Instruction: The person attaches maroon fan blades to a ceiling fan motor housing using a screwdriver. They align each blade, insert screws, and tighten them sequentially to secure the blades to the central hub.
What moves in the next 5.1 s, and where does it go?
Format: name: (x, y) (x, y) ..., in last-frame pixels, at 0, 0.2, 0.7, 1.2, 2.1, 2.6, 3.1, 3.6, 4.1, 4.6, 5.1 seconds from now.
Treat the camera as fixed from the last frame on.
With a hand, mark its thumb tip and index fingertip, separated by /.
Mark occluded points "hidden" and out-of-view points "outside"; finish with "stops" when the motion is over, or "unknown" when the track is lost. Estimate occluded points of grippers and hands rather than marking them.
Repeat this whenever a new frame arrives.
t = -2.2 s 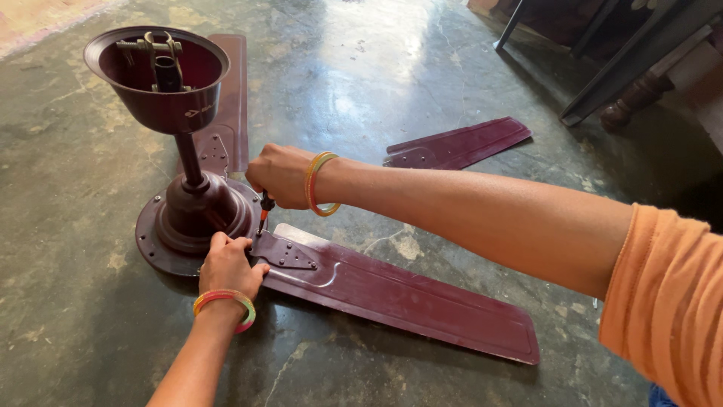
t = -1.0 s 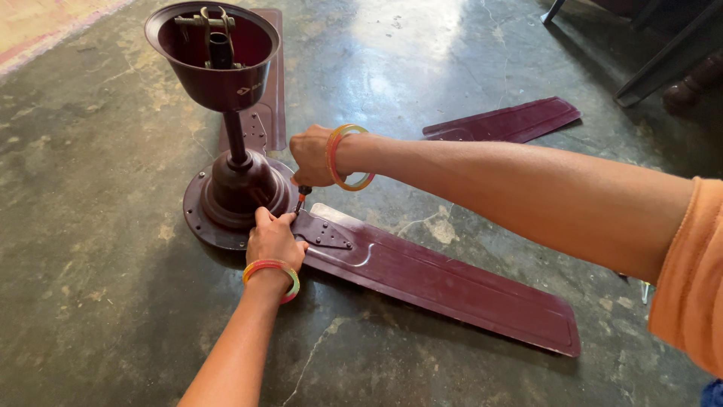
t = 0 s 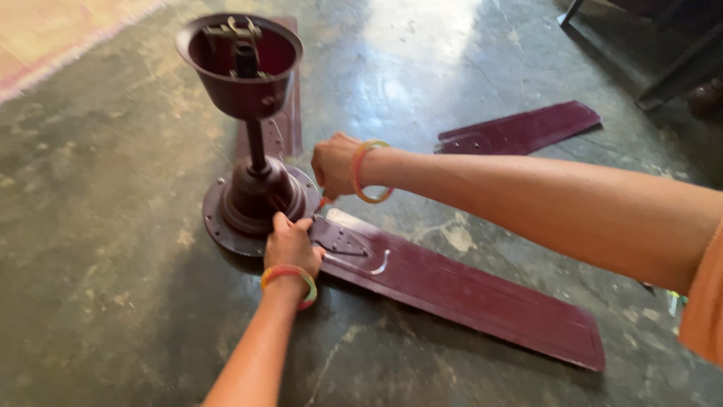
orange and black screwdriver: (324, 200) (322, 193) (317, 189) (312, 192) (307, 192) (309, 191) (304, 194) (306, 194) (305, 198) (309, 200) (318, 195)
maroon fan blade: (461, 289) (460, 287) (422, 266) (413, 264) (404, 263) (379, 250) (392, 253) (395, 255) (414, 268) (456, 286) (455, 289)
right hand: (332, 199)/(329, 184) (333, 190)/(324, 182) (333, 179)/(325, 185) (321, 188)/(329, 181) (315, 184)/(322, 178) (321, 182)/(319, 179) (310, 187)/(316, 175) (312, 180)/(317, 180) (309, 188)/(315, 178) (313, 189)/(314, 182) (317, 183)/(325, 175)

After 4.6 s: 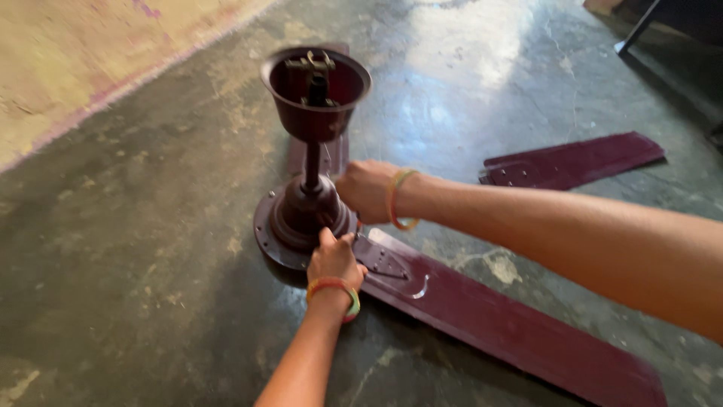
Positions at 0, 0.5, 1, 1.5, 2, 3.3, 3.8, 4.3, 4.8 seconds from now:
right hand: (365, 211)/(367, 204) (370, 205)/(378, 198) (379, 201)/(371, 206) (363, 191)/(367, 193) stops

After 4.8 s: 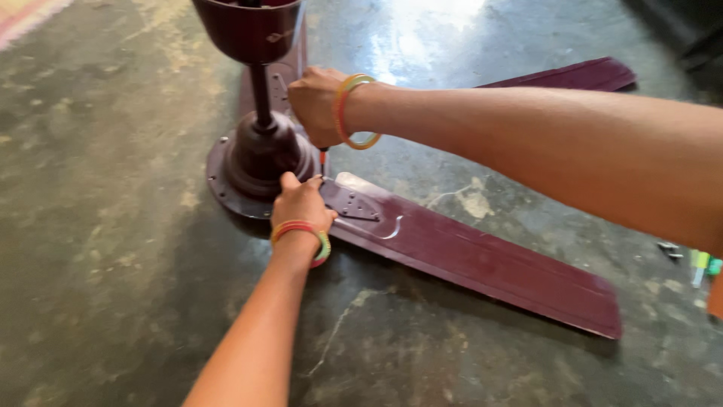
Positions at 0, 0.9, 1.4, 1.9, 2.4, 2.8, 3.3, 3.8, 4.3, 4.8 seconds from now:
orange and black screwdriver: (323, 154) (324, 156) (322, 160) (313, 151) (314, 149) (317, 153) (312, 158) (313, 152) (311, 163) (314, 158)
maroon fan blade: (473, 257) (466, 259) (483, 254) (385, 172) (367, 195) (393, 232) (388, 260) (392, 278) (383, 284) (378, 282)
right hand: (324, 126)/(328, 126) (328, 139)/(329, 142) (323, 149)/(327, 136) (321, 137)/(314, 140) (324, 137)/(319, 144) (325, 149)/(323, 145) (313, 141)/(320, 148) (323, 146)/(314, 147) (318, 150)/(314, 151) (323, 149)/(320, 150)

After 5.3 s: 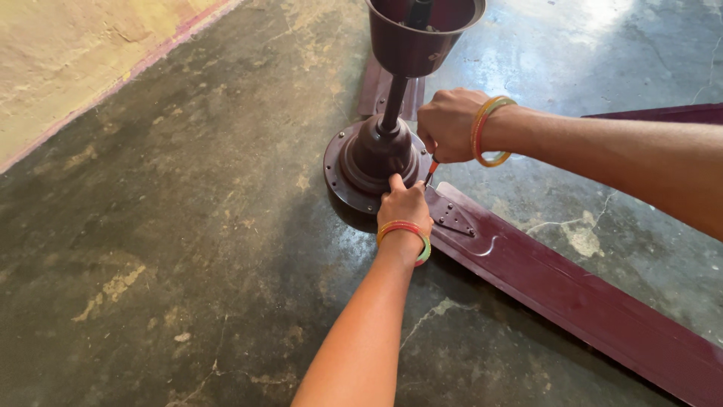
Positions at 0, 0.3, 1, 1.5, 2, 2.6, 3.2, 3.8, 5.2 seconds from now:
orange and black screwdriver: (435, 162) (440, 160) (508, 108) (515, 77) (474, 118) (479, 195) (479, 177) (476, 147) (537, 241)
maroon fan blade: (576, 294) (577, 292) outside outside outside (465, 182) (472, 161) (550, 165) (589, 169)
left hand: (425, 220)/(420, 185) (425, 217)/(421, 185) (410, 177)/(398, 161) (396, 126)/(394, 122) (371, 106)/(375, 110) (393, 87)/(366, 76) (393, 88)/(379, 82) (395, 83)/(390, 87) outside
right hand: (444, 151)/(437, 152) (448, 151)/(452, 153) (542, 98)/(540, 104) (521, 82)/(529, 102) (473, 134)/(474, 134) (477, 207)/(475, 201) (488, 184)/(486, 173) (491, 161)/(485, 145) outside

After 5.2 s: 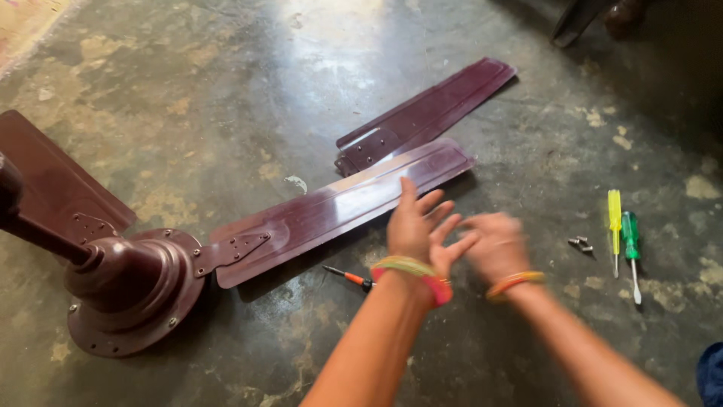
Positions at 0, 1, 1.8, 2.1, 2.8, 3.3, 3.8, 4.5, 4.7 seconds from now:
maroon ceiling fan motor with downrod: (127, 280) (127, 280) (127, 280) (127, 280) (127, 280) (133, 289) (132, 289) (115, 289) (111, 291)
maroon fan blade: (345, 210) (345, 210) (345, 210) (345, 210) (345, 210) (329, 216) (320, 233) (322, 239) (322, 239)
left hand: (397, 180)/(435, 192) (257, 222)/(299, 221) (111, 321)/(151, 293) (110, 323)/(150, 296) (144, 322)/(174, 310) (212, 291)/(218, 283) (210, 294)/(216, 287) (127, 293)/(158, 289) (128, 290)/(160, 286)
right hand: (471, 239)/(469, 229) (487, 186)/(489, 180) (163, 274)/(156, 272) (150, 289)/(147, 282) (154, 293)/(146, 289) (156, 296)/(146, 294) (149, 301)/(151, 295) (173, 295)/(177, 291) (168, 296)/(181, 285)

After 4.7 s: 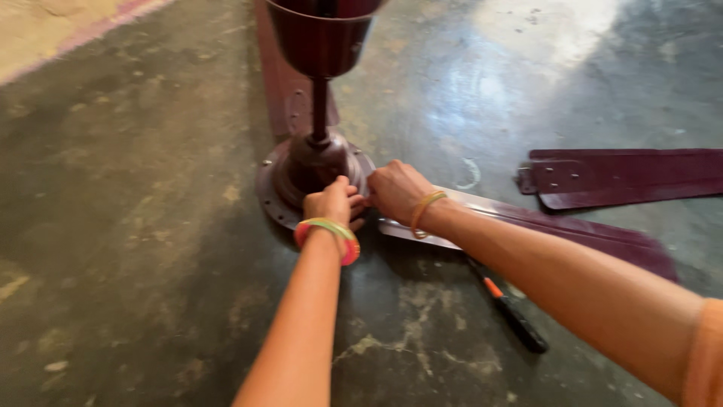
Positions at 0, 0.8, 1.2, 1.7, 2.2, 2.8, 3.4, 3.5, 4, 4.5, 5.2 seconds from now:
maroon ceiling fan motor with downrod: (316, 170) (316, 165) (316, 162) (327, 161) stops
left hand: (343, 177)/(356, 188) (336, 177)/(351, 187) (336, 176)/(352, 186) (320, 164)/(313, 167) (328, 155)/(317, 127) stops
right hand: (368, 199)/(381, 197) (371, 197)/(378, 193) (373, 199)/(370, 195) (374, 197)/(371, 192) (368, 201)/(378, 193) (367, 198)/(373, 192) (373, 195)/(374, 191) (374, 197)/(372, 191) (371, 196)/(368, 189) (370, 194)/(371, 197) (371, 195)/(374, 197)

